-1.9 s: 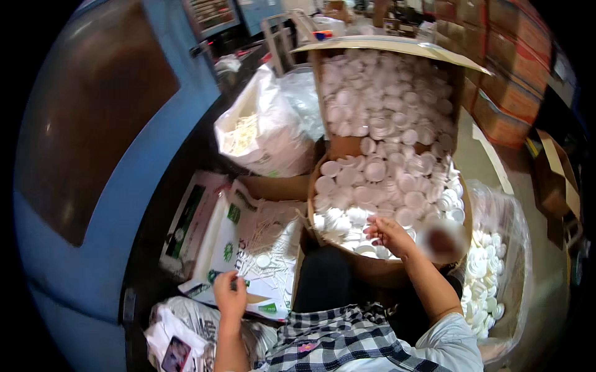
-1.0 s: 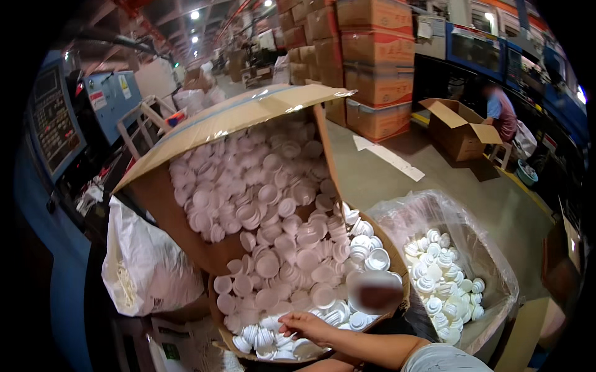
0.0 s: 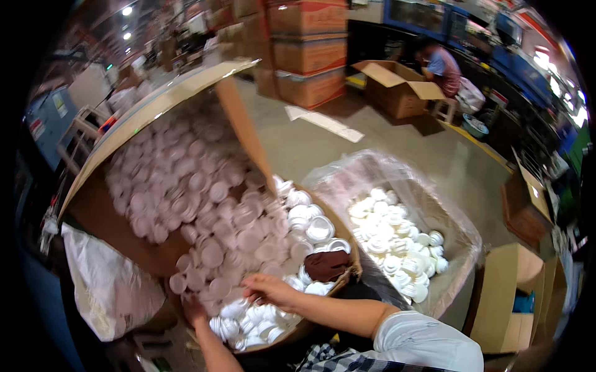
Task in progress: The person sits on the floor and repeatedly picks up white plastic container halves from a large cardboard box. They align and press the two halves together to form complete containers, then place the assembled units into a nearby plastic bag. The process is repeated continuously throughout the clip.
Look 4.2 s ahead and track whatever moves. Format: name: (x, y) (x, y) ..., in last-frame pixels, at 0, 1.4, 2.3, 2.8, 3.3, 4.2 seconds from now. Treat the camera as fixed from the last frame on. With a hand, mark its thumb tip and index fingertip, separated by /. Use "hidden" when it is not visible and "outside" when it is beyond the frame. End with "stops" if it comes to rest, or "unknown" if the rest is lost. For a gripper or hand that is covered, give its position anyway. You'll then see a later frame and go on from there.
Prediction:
left hand: (194, 294)/(184, 295) (260, 241)/(259, 232) (298, 306)/(294, 299) (299, 295)/(294, 295) (280, 305)/(273, 300) (201, 333)/(198, 334)
right hand: (248, 281)/(244, 285) (246, 289)/(242, 292) (269, 365)/(251, 355) (269, 360)/(255, 351) (262, 367)/(245, 360) (281, 314)/(267, 301)

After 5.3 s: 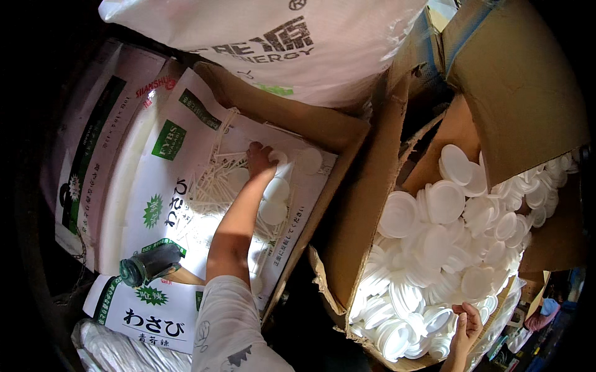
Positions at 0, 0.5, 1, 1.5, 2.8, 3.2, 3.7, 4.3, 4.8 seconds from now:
bunch of white plastic lids: (277, 164) (311, 173) (271, 197) (270, 212) (231, 198) hidden hidden hidden hidden
small bunch of white plastic lids: (210, 230) (210, 230) (210, 230) (210, 230) (210, 230) (210, 230) (214, 225) (255, 290) (253, 208)
left hand: (276, 160)/(270, 151) (312, 175)/(312, 147) (272, 193)/(264, 181) (275, 210)/(262, 199) (225, 209)/(208, 202) (395, 353)/(429, 361) (223, 227)/(203, 218) (255, 293)/(254, 289) (254, 205)/(245, 181)
right hand: (461, 314)/(464, 305) (459, 317)/(460, 308) (454, 319)/(456, 309) (451, 325)/(452, 315) (434, 334)/(439, 322) (495, 327)/(490, 296) (490, 313)/(485, 290) (476, 317)/(482, 294) (469, 317)/(481, 294)

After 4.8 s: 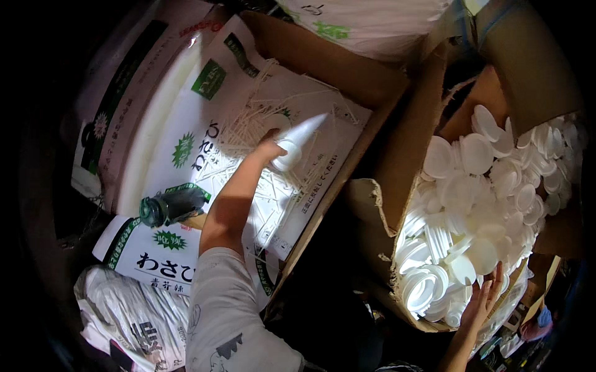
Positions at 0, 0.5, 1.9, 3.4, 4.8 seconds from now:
brown cloth: hidden hidden (486, 334) (496, 318) (500, 323)
small bunch of white plastic lids: (285, 154) (242, 154) hidden hidden hidden
flat white plastic lid: hidden hidden (454, 253) (469, 316) (488, 288)
stepped white plastic cap: hidden hidden (482, 309) hidden (498, 304)
left hand: (286, 152)/(279, 128) (245, 166)/(240, 144) (455, 257)/(468, 233) (467, 322)/(483, 309) (497, 276)/(497, 275)
right hand: (489, 281)/(500, 263) (513, 290)/(518, 277) (489, 310)/(493, 299) (486, 323)/(492, 323) (505, 309)/(503, 293)

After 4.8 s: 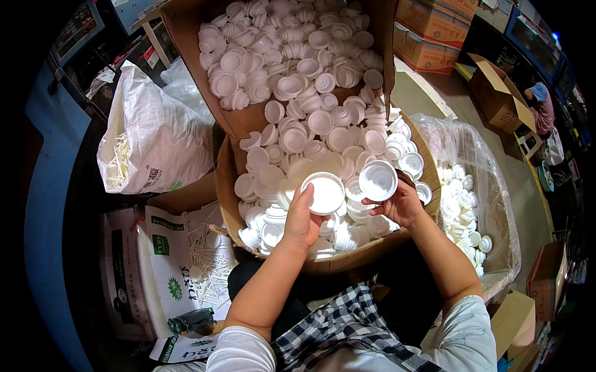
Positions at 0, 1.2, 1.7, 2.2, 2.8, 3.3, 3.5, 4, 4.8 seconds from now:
flat white plastic lid: (322, 193) (344, 195) (344, 196) (342, 196) (353, 206) (457, 159) hidden hidden hidden
stepped white plastic cap: (378, 180) (351, 197) (351, 199) (348, 198) (359, 204) (460, 155) (479, 169) hidden hidden
flat white plastic lid: hidden hidden hidden hidden hidden hidden (321, 206) (318, 194) (332, 189)
left hand: (307, 184)/(319, 181) (330, 194)/(342, 181) (331, 195)/(343, 183) (342, 201)/(342, 182) (365, 220)/(350, 195) (339, 207)/(330, 186) (327, 217)/(322, 200) (305, 188)/(311, 187) (310, 186)/(327, 175)
right hand: (391, 174)/(370, 173) (361, 220)/(352, 202) (360, 222)/(351, 205) (356, 222)/(351, 200) (373, 182)/(360, 186) (470, 167)/(446, 155) (441, 162)/(429, 158) (369, 195)/(369, 189) (351, 201)/(361, 166)

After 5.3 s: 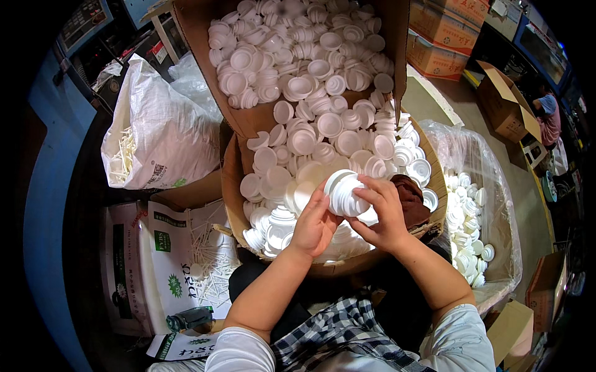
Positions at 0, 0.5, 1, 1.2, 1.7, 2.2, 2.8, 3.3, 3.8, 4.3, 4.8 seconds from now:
flat white plastic lid: (342, 192) (342, 194) (339, 196) (356, 204) (361, 205) hidden hidden hidden hidden hidden hidden
stepped white plastic cap: (351, 196) (349, 197) (347, 198) (364, 204) (367, 202) hidden hidden hidden hidden hidden hidden
flat white plastic lid: hidden hidden hidden hidden hidden (337, 207) (339, 185) (349, 189) (356, 191) (347, 199) (360, 214)
stepped white plastic cap: hidden hidden hidden hidden hidden hidden (381, 187) (373, 189) (364, 192) (354, 201) (367, 211)
left hand: (325, 194)/(336, 176) (327, 193)/(339, 178) (344, 205)/(338, 180) (361, 217)/(350, 189) (366, 216)/(346, 191) (345, 210)/(343, 189) (327, 191)/(320, 173) (337, 197)/(338, 177) (347, 205)/(343, 179) (347, 207)/(338, 189) (369, 225)/(357, 207)
right hand: (356, 218)/(358, 190) (355, 220)/(353, 194) (352, 221)/(355, 191) (373, 193)/(365, 182) (381, 178)/(372, 182) (376, 199)/(377, 185) (400, 183)/(389, 170) (366, 211)/(377, 170) (354, 216)/(373, 173) (351, 222)/(363, 177) (379, 185)/(365, 198)

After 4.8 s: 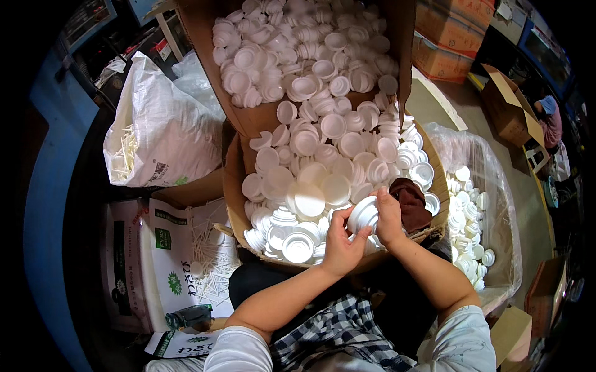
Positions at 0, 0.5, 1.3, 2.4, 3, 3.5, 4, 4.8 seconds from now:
flat white plastic lid: (361, 217) (468, 155) hidden hidden hidden hidden hidden hidden
stepped white plastic cap: (368, 214) (472, 155) hidden hidden hidden hidden hidden hidden
flat white plastic lid: hidden (317, 202) (329, 190) (342, 204) (339, 203) (358, 212) (377, 178) hidden
stepped white plastic cap: hidden hidden (372, 183) (350, 206) (347, 206) (364, 211) (379, 182) hidden
left hand: (370, 227)/(358, 209) (323, 208)/(321, 190) (300, 179)/(330, 177) (323, 193)/(344, 194) (337, 198)/(346, 194) (363, 220)/(352, 202) (330, 186)/(323, 179) (292, 180)/(289, 162)
right hand: (381, 188)/(367, 200) (443, 168)/(432, 164) (378, 198)/(381, 165) (348, 229)/(355, 187) (347, 226)/(351, 187) (377, 189)/(363, 199) (398, 174)/(389, 171) (314, 236)/(305, 224)

